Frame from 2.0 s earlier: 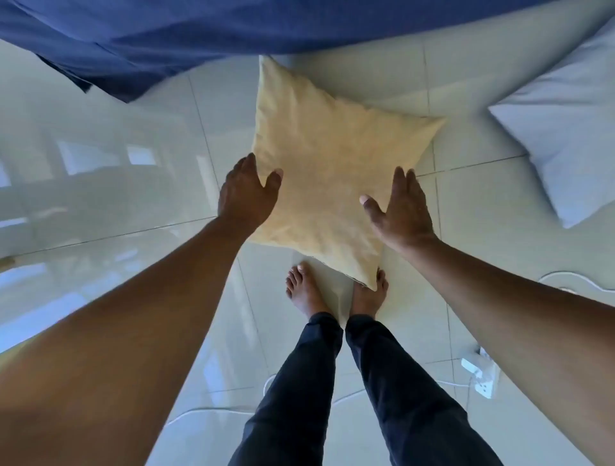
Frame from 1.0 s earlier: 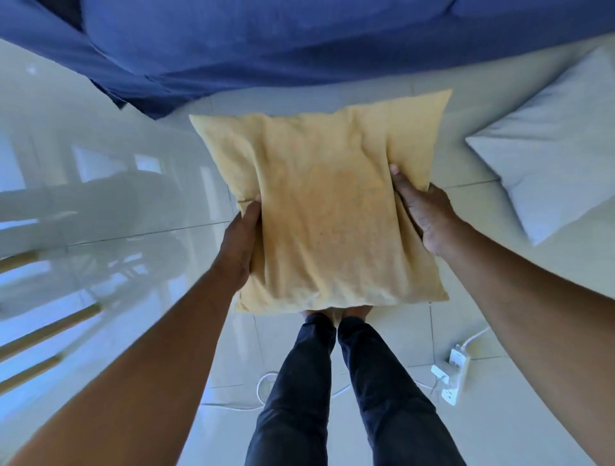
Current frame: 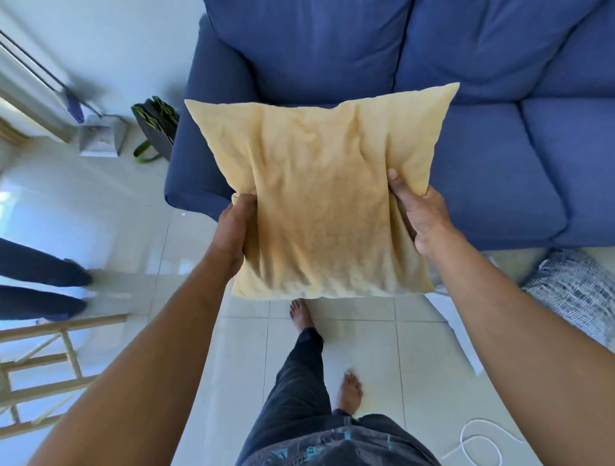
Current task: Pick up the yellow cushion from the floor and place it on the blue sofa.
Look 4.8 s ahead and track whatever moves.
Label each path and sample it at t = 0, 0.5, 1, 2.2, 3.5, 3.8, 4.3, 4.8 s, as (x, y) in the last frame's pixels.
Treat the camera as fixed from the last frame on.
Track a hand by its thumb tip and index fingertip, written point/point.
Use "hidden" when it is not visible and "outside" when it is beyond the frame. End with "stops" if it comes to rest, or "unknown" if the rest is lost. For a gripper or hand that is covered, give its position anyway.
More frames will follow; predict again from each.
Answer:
yellow cushion: (327, 197) (310, 135) (309, 106) (318, 90) (319, 99) (320, 101) (321, 99) (316, 98)
left hand: (259, 196)/(270, 198) (235, 114)/(242, 112) (244, 72)/(247, 75) (284, 58)/(276, 58) (265, 4)/(264, 4) (261, 11)/(259, 9) (260, 8)/(257, 17) (280, 25)/(269, 29)
right hand: (389, 166)/(391, 168) (354, 68)/(365, 80) (356, 17)/(364, 40) (345, 44)/(354, 47) outside (372, 6)/(372, 4) outside/(375, 5) (367, 6)/(377, 10)

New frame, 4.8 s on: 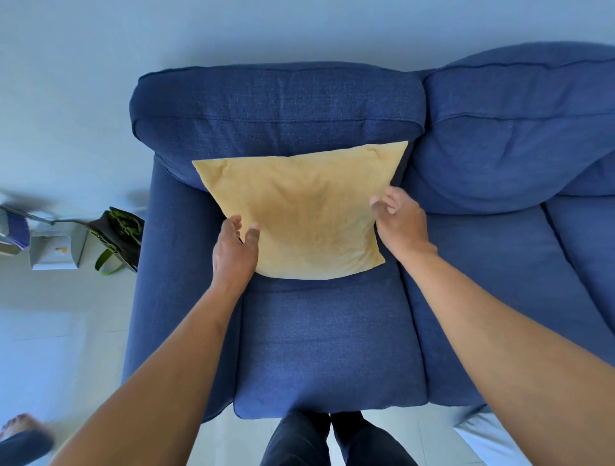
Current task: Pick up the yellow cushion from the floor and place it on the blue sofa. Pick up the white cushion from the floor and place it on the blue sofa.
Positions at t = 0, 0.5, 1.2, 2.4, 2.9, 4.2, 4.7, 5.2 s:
white cushion: (492, 439) (492, 439) (492, 439) (492, 439) (492, 439) outside outside outside
left hand: (253, 225)/(238, 217) (319, 289)/(299, 255) outside/(558, 458) outside (572, 461)/(559, 436) outside/(607, 453) outside outside
right hand: (374, 199)/(385, 190) (394, 291)/(421, 261) outside outside outside outside outside outside

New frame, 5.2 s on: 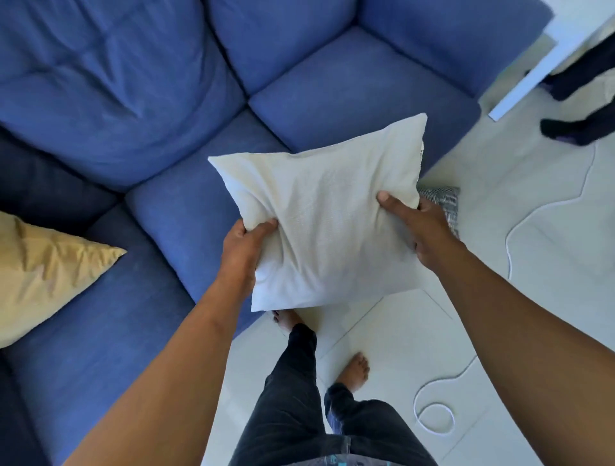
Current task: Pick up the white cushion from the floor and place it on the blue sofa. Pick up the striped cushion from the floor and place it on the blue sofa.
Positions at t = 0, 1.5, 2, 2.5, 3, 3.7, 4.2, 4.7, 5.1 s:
white cushion: (329, 221) (188, 148) (190, 150) (186, 147) (171, 158) stops
left hand: (277, 222)/(270, 217) (136, 157)/(129, 161) (87, 120)/(82, 119) (88, 130)/(81, 141) (182, 118)/(168, 106) (433, 134)/(420, 108) (493, 167)/(477, 146) (450, 194)/(437, 184) (416, 212)/(401, 207)
right hand: (379, 195)/(385, 197) (191, 100)/(202, 97) (175, 66)/(178, 61) (186, 57)/(198, 62) (252, 78)/(264, 76) (482, 148)/(499, 133) (538, 178)/(555, 169) (481, 192)/(495, 189) (444, 210)/(454, 211)

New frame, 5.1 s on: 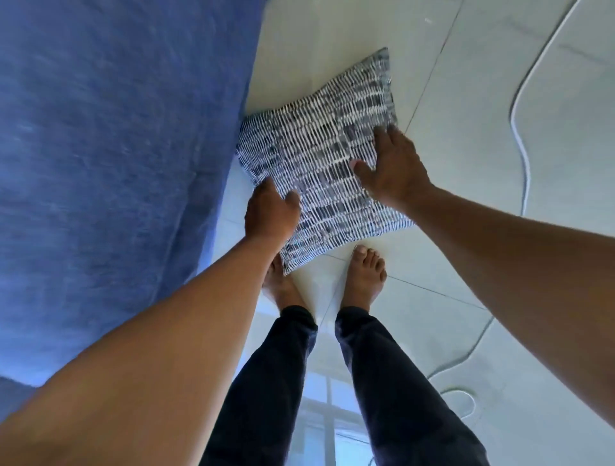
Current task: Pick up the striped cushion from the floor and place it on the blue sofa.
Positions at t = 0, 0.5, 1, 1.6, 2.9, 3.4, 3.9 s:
black and white striped cushion: (325, 163) (333, 166) (494, 180) hidden hidden hidden hidden
left hand: (295, 185)/(266, 176) (305, 159)/(275, 173) (352, 172)/(313, 171) unknown
right hand: (349, 155)/(379, 129) (352, 134)/(374, 147) (511, 81)/(584, 102) unknown

